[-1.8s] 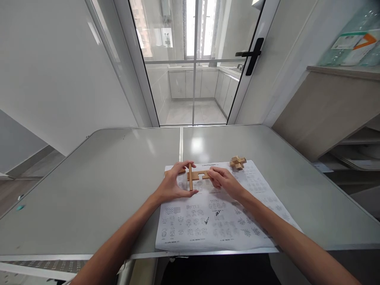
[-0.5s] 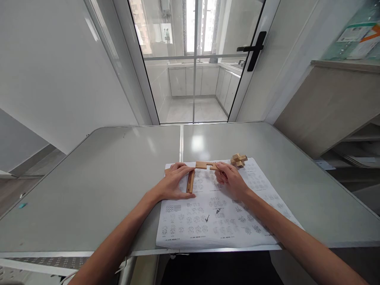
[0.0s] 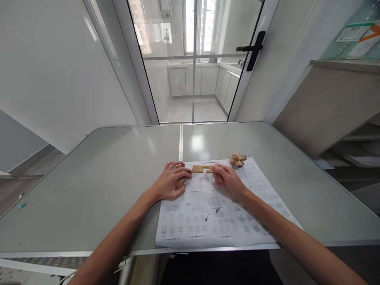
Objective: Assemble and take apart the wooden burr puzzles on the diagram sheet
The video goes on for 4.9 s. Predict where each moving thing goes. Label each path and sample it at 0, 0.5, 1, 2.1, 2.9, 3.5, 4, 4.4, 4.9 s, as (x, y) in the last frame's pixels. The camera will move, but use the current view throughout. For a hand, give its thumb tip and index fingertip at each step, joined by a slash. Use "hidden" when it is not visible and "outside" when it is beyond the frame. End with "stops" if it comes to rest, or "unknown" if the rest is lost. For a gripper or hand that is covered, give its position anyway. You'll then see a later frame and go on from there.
dark flat wooden piece with open side notch: (204, 169) (193, 183) (189, 184) hidden hidden hidden (177, 173) stops
light notched wooden block: (238, 160) (238, 160) (238, 160) (238, 160) (238, 157) (206, 164) (199, 180) (196, 175) (198, 180)
light notched wooden block with black mark: (238, 159) (238, 159) (238, 159) (238, 159) (238, 156) (207, 161) (196, 177) (192, 173) (195, 177)
light notched wooden block with narrow neck: (238, 161) (238, 161) (238, 161) (238, 161) (237, 158) (207, 165) (200, 179) (198, 173) (200, 179)
left hand: (184, 186)/(194, 180) (181, 176)/(189, 171) (192, 186)/(192, 182) (193, 183)/(191, 186) (193, 185)/(191, 189) (195, 179)/(192, 177) (202, 194)/(199, 173) (197, 188)/(193, 167) (200, 194)/(198, 172)
right hand: (212, 165)/(220, 177) (199, 181)/(210, 189) (199, 185)/(194, 179) (207, 170)/(209, 159) (221, 163)/(230, 150) (211, 173)/(208, 169) (209, 185)/(203, 184) (203, 180)/(197, 175) (199, 186)/(197, 190)

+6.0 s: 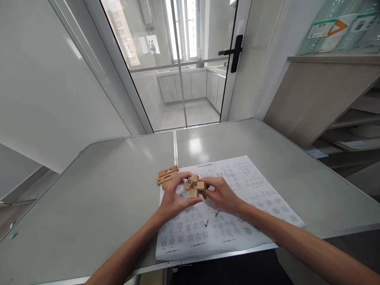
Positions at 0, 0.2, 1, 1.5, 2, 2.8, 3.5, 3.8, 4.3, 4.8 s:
light notched wooden block: (194, 188) (195, 188) (200, 192) (197, 192) (202, 222) (198, 201) (199, 187) (199, 188) (182, 173) (188, 180)
light notched wooden block with black mark: (191, 183) (191, 183) (197, 184) (195, 184) (204, 211) (196, 198) (192, 188) (192, 189) (201, 172) (200, 171)
light notched wooden block with narrow neck: (196, 186) (196, 185) (200, 189) (198, 190) (209, 217) (199, 199) (202, 184) (203, 186) (207, 173) (207, 171)
left hand: (202, 199)/(193, 177) (203, 197)/(193, 177) (203, 206)/(198, 179) (204, 205)/(203, 179) (204, 248)/(220, 210) (205, 220)/(208, 185) (206, 201)/(201, 175) (204, 203)/(202, 177) (188, 179)/(180, 165) (190, 186)/(190, 173)
right hand: (197, 188)/(197, 193) (198, 186)/(195, 188) (201, 192)/(202, 200) (201, 197)/(208, 206) (212, 236)/(219, 249) (198, 207)/(209, 217) (201, 191)/(200, 196) (202, 194)/(202, 201) (200, 178)/(203, 186) (200, 178)/(202, 187)

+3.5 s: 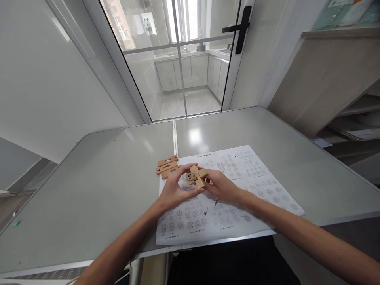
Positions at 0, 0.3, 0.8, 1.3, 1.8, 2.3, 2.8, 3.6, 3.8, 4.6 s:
light notched wooden block: (198, 177) (197, 177) (180, 162) (187, 170) (182, 162) stops
light notched wooden block with black mark: (191, 178) (190, 179) (199, 162) (199, 161) (196, 166) (197, 177) (189, 184) (196, 162) (190, 164) (187, 165)
light notched wooden block with narrow neck: (201, 174) (202, 176) (206, 162) (206, 161) (203, 164) (189, 178) (185, 176) (175, 160) stops
left hand: (205, 191)/(199, 165) (203, 192)/(200, 166) (186, 168)/(178, 155) (189, 176)/(188, 163) (183, 167)/(181, 156) (196, 178)/(195, 175) (187, 166)/(185, 172) (172, 156)/(171, 156) (170, 156)/(171, 157) (186, 181)/(194, 183)
right hand: (199, 181)/(198, 186) (200, 184)/(201, 190) (199, 168)/(201, 176) (198, 168)/(201, 177) (197, 172)/(205, 179) (192, 186)/(201, 190) (192, 184)/(193, 184) (202, 166)/(200, 165) (198, 174)/(194, 166) (196, 181)/(192, 184)

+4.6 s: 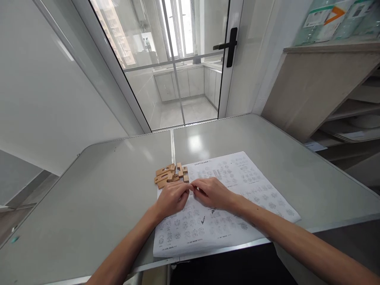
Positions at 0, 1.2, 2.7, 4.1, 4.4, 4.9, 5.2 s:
left hand: (184, 190)/(193, 191) (171, 182)/(173, 189) (153, 169)/(153, 173) (152, 171)/(153, 175) (151, 170)/(153, 173) (156, 168)/(159, 169) (166, 170)/(166, 169)
right hand: (194, 189)/(191, 193) (194, 191)/(191, 194) (207, 168)/(206, 171) (207, 167)/(206, 171) (207, 166)/(206, 173) (206, 169)/(204, 174) (204, 170)/(203, 174)

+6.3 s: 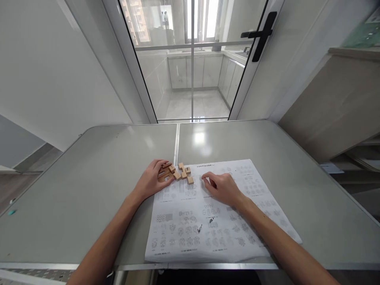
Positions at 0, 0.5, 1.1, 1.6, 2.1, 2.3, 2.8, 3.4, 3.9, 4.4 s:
dark flat wooden piece with open side notch: (164, 177) (162, 177) (160, 177) (163, 177) (159, 170) (160, 163) (213, 169) (207, 176) (208, 180) (221, 166)
dark flat wooden piece with long slot: (164, 173) (161, 174) (159, 173) (162, 174) (158, 167) (158, 161) (212, 166) (206, 170) (204, 173) (208, 179)
dark flat wooden piece with cross-shaped slot: (164, 169) (162, 169) (161, 169) (162, 172) (158, 164) (158, 158) (212, 163) (200, 165) (196, 168) (199, 168)
light notched wooden block with narrow neck: (175, 173) (168, 172) (167, 171) (175, 181) stops
left hand: (173, 178)/(171, 164) (165, 180)/(169, 163) (167, 179)/(159, 171) (164, 181)/(162, 177) (163, 172)/(157, 168) (167, 166)/(162, 164) (224, 171)/(214, 177) (207, 170)/(206, 176) (208, 170)/(206, 174) (210, 173)/(210, 172)
right hand: (206, 180)/(203, 181) (206, 180)/(203, 182) (207, 181)/(204, 182) (207, 180)/(203, 182) (207, 181)/(203, 182) (206, 179)/(203, 183) (216, 165)/(215, 172) (208, 172)/(206, 170) (212, 169)/(216, 176) (225, 158)/(222, 166)

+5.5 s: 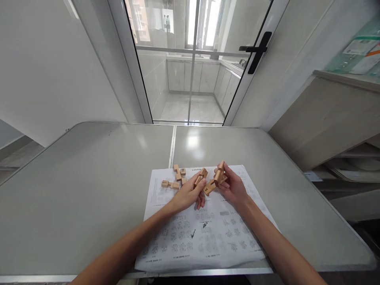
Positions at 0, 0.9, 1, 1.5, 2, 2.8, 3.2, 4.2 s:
dark flat wooden piece with open side notch: (219, 173) (220, 173) (222, 173) (219, 169) (209, 170) (206, 171) (205, 172) (202, 174)
dark flat wooden piece with long slot: (214, 186) (216, 190) (215, 191) (206, 176) (196, 169) (192, 169) (193, 170) (198, 172)
left hand: (208, 180)/(210, 176) (215, 191)/(213, 196) (214, 190)/(212, 196) (209, 182)/(206, 186) (203, 177)/(198, 166) (197, 176)/(192, 161) stops
right hand: (223, 164)/(220, 170) (225, 163)/(222, 170) (227, 162)/(225, 170) (222, 164)/(225, 174) (216, 166)/(216, 172) (212, 170)/(216, 179) (211, 172)/(215, 180) (202, 177)/(209, 183)

